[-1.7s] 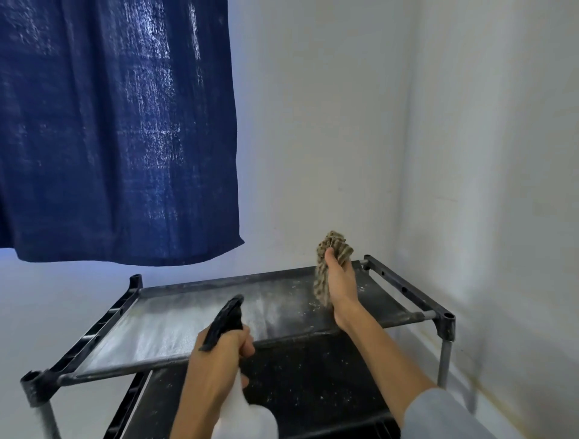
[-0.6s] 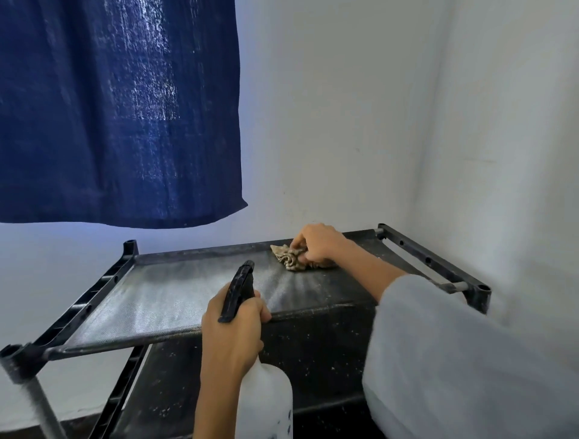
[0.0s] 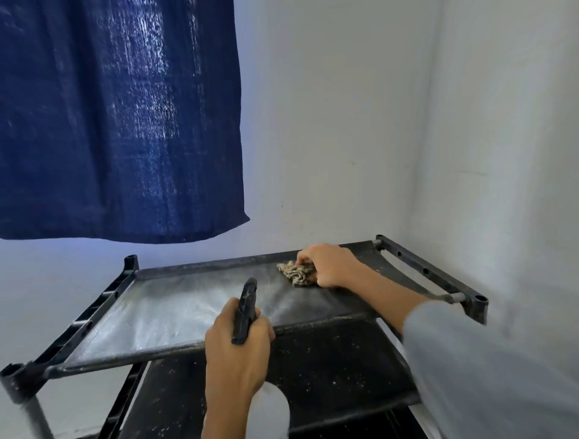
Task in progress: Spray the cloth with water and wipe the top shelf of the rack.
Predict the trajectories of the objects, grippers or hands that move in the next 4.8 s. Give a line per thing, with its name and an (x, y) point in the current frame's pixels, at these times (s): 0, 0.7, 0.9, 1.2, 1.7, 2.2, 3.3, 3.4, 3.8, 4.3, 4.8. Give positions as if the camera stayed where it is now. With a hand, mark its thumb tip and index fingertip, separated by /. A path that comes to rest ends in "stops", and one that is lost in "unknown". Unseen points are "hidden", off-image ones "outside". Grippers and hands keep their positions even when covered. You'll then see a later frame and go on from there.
white spray bottle with black trigger: (260, 391) (259, 390) (276, 387) (315, 379) (314, 387) (321, 377) (322, 387) (326, 392) (327, 383) stops
brown striped cloth: (299, 272) (387, 286) (383, 287) (317, 295) (377, 288) (329, 257) (360, 299) (364, 300) (324, 257) (369, 295) (342, 255)
left hand: (259, 325)/(264, 324) (262, 322)/(265, 319) (280, 319)/(283, 315) (307, 316)/(312, 314) (310, 317)/(314, 318) (310, 316)/(315, 314) (315, 316)/(318, 319) (315, 318)/(318, 321) (315, 317)/(315, 318) (315, 316)/(319, 318) (320, 314)/(317, 316)
right hand: (315, 274)/(294, 265) (405, 290)/(382, 277) (397, 288)/(377, 278) (318, 308)/(303, 295) (386, 293)/(374, 283) (338, 259)/(330, 249) (373, 298)/(353, 292) (382, 302)/(363, 296) (340, 260)/(322, 250) (386, 302)/(365, 288) (359, 255)/(343, 248)

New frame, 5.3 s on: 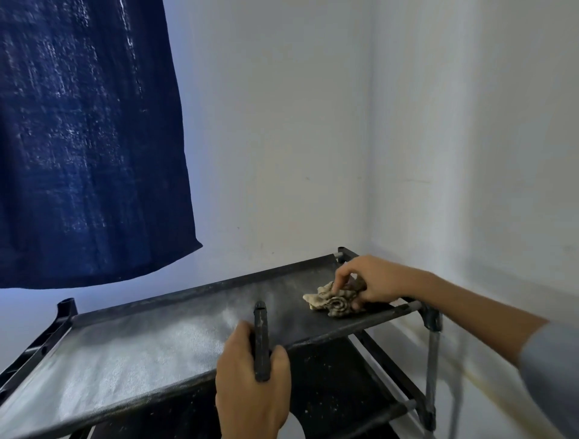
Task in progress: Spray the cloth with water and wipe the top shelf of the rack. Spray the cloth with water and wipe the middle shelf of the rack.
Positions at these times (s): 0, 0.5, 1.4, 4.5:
white spray bottle with black trigger: (289, 424) (288, 421) (264, 363) outside
brown striped cloth: (333, 300) (313, 281) (324, 297) outside
left hand: (273, 345)/(271, 347) (273, 347)/(271, 348) (279, 352)/(272, 348) outside
right hand: (350, 309)/(334, 294) (331, 276)/(314, 274) (343, 297)/(328, 293) outside

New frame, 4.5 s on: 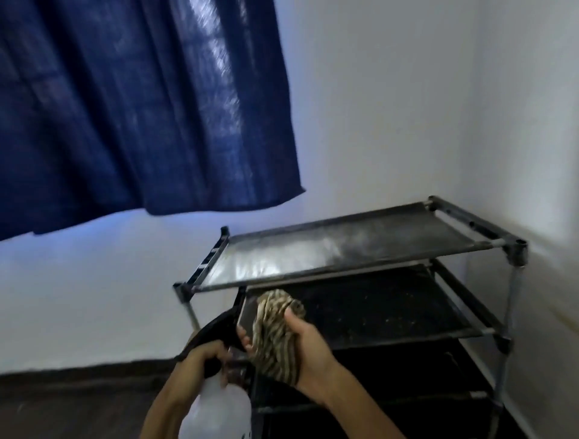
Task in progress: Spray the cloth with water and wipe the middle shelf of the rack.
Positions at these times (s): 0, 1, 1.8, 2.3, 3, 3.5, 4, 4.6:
white spray bottle with black trigger: (217, 398) (230, 427) (227, 426) (203, 415) (210, 396) (217, 395) (216, 398) (241, 400)
brown striped cloth: (276, 335) (298, 321) (307, 323) (288, 327) (246, 318) (242, 342) (250, 344) (254, 300)
left hand: (224, 386)/(239, 361) (261, 370)/(263, 369) (253, 358)/(252, 359) (225, 348)/(224, 339) (217, 346)/(222, 345) (220, 343)/(223, 346) (221, 343)/(224, 347) (250, 343)/(248, 351)
right hand: (278, 309)/(249, 318) (314, 304)/(283, 312) (324, 306)/(294, 313) (281, 310)/(285, 307) (245, 320)/(243, 311) (246, 344)/(242, 335) (261, 349)/(253, 339) (262, 305)/(255, 293)

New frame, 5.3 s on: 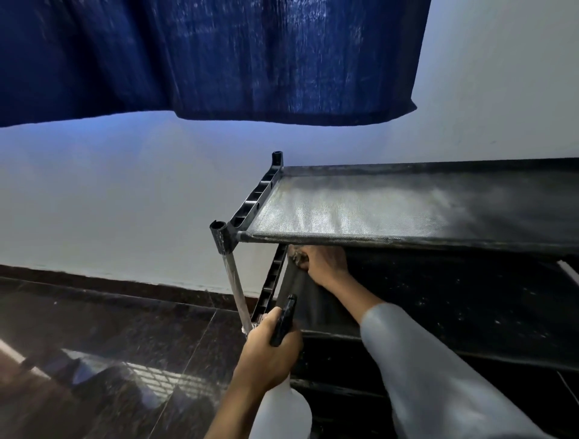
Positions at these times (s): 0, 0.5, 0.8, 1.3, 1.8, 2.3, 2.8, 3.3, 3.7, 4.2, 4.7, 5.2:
white spray bottle with black trigger: (282, 395) (280, 395) (278, 391) (274, 398) (270, 393) (275, 393) (276, 392) (275, 390) (279, 391) (280, 391) (274, 393) (341, 402)
brown striped cloth: (299, 257) (298, 277) (293, 260) (296, 292) (297, 290) (321, 279) (343, 320) (328, 259) (342, 321) (332, 255) (387, 324) (375, 307)
left hand: (297, 327)/(289, 333) (299, 329)/(295, 334) (297, 330)/(292, 335) (295, 330)/(298, 333) (283, 337)/(287, 339) (290, 336)/(291, 340) (295, 333)/(292, 339) (290, 337)/(291, 341) (296, 335)/(294, 339) (298, 334)/(299, 338) (292, 336)/(300, 336) (378, 352)/(356, 307)
right hand: (302, 261)/(299, 251) (301, 278)/(298, 268) (298, 265)/(299, 254) (301, 300)/(293, 288) (299, 297)/(297, 288) (333, 277)/(324, 270) (358, 330)/(344, 321) (338, 255)/(333, 252) (351, 320)/(340, 311) (342, 252)/(336, 250) (404, 334)/(384, 318) (387, 303)/(363, 291)

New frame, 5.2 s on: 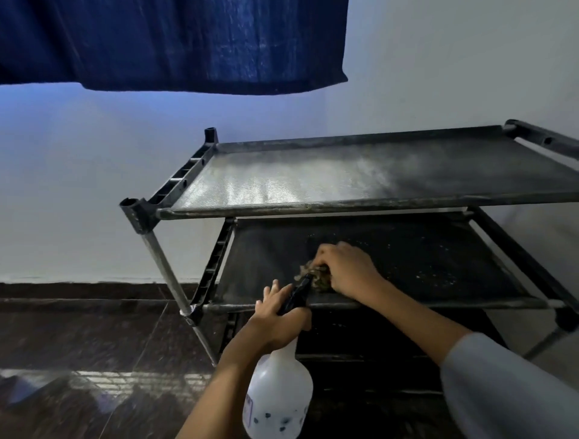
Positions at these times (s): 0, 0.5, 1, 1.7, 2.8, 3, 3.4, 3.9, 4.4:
white spray bottle with black trigger: (281, 366) (269, 360) (273, 362) (275, 361) (277, 361) (276, 358) (279, 366) (324, 361) (312, 359)
brown striped cloth: (316, 276) (295, 261) (293, 256) (305, 275) (323, 244) (325, 233) (341, 286) (330, 241) (361, 286)
left hand: (312, 316)/(296, 277) (303, 320)/(304, 291) (308, 319)/(310, 303) (304, 316)/(308, 297) (303, 320)/(309, 308) (306, 318)/(311, 297) (309, 325)/(322, 299) (345, 318)/(338, 290) (347, 318)/(346, 297)
right hand: (326, 271)/(304, 262) (306, 269)/(299, 254) (291, 263)/(291, 248) (317, 277)/(300, 263) (333, 242)/(327, 231) (336, 230)/(333, 225) (356, 294)/(346, 274) (338, 242)/(334, 228) (364, 286)/(354, 275)

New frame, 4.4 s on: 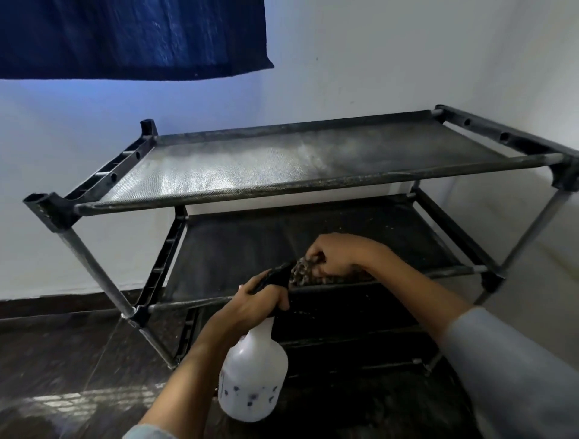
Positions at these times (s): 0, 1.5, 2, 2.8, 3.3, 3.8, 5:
white spray bottle with black trigger: (257, 348) (254, 337) (248, 360) (241, 360) (239, 363) (272, 374) (291, 366)
brown striped cloth: (309, 272) (326, 239) (330, 234) (316, 246) (317, 248) (318, 250) (355, 237)
left hand: (288, 303)/(292, 283) (269, 296)/(289, 289) (294, 315)/(307, 306) (285, 299)/(297, 301) (285, 298)/(294, 302) (299, 291)/(300, 296) (313, 284)/(314, 292)
right hand: (311, 271)/(303, 261) (332, 216)/(311, 226) (370, 225)/(325, 226) (341, 214)/(299, 229) (347, 230)/(304, 230) (339, 236)/(305, 238) (392, 212)/(350, 213)

